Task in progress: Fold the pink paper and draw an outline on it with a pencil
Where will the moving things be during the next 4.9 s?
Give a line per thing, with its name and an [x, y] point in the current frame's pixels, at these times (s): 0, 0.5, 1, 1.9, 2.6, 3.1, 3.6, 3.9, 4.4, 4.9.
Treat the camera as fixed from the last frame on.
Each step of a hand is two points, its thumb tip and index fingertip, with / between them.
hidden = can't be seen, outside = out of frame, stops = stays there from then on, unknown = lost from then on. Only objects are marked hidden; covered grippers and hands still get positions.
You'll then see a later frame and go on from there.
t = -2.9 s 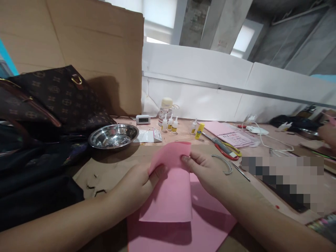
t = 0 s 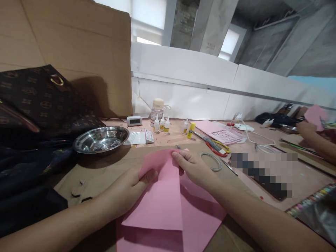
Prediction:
folded pink paper sheet: [159, 193] [159, 197] [155, 178] [153, 175] [159, 184] [159, 156] [166, 195] [162, 195] [161, 223] [161, 218]
right hand: [168, 151]/[178, 169] [176, 145]/[182, 169] [161, 162]/[174, 177] [163, 162]/[174, 175] [180, 138]/[182, 164] [173, 146]/[178, 162] [164, 179]/[183, 184] [165, 167]/[178, 174] [162, 186]/[168, 197] [162, 184]/[164, 194]

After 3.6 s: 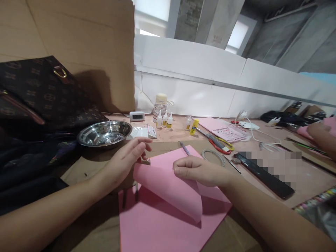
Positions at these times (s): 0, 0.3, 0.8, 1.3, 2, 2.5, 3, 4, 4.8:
folded pink paper sheet: [169, 189] [164, 189] [163, 216] [163, 211] [161, 196] [158, 194] [156, 193] [155, 192] [164, 159]
left hand: [148, 141]/[151, 146] [160, 159]/[157, 165] [164, 179]/[164, 185] [163, 174]/[159, 183] [153, 153]/[145, 159] [145, 115]/[143, 112] [140, 119]/[137, 116] [149, 165]/[141, 174] [154, 165]/[152, 171]
right hand: [168, 174]/[186, 179] [168, 162]/[181, 169] [164, 180]/[171, 192] [165, 179]/[167, 188] [173, 183]/[173, 193] [167, 192]/[166, 194] [169, 191]/[169, 195] [178, 163]/[180, 175] [172, 147]/[172, 156]

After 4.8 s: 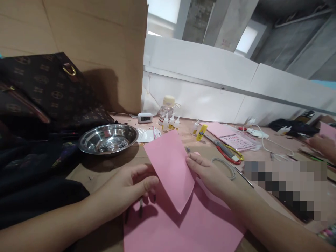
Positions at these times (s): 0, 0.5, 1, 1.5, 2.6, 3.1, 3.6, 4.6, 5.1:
folded pink paper sheet: [171, 168] [168, 173] [166, 179] [177, 176] [175, 189] [173, 191] stops
stainless steel bowl: [109, 139] [109, 139] [109, 139] [109, 139] [109, 139] [114, 136] [118, 131] [126, 120] [126, 120]
left hand: [163, 177]/[159, 181] [159, 178]/[156, 191] [165, 179]/[156, 192] [157, 179]/[155, 185] unknown
right hand: [181, 156]/[180, 165] [178, 162]/[178, 171] [175, 173]/[174, 155] [194, 162]/[190, 163] [184, 180]/[198, 181] [185, 181]/[199, 181] stops

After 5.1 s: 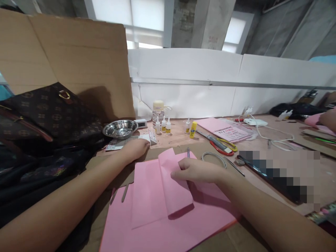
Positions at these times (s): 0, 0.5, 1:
folded pink paper sheet: [162, 188] [164, 187] [172, 183]
left hand: [150, 150]/[149, 144] [155, 163]/[154, 151] outside/[183, 197]
right hand: [173, 176]/[186, 177] [176, 176]/[189, 177] [181, 159]/[183, 155]

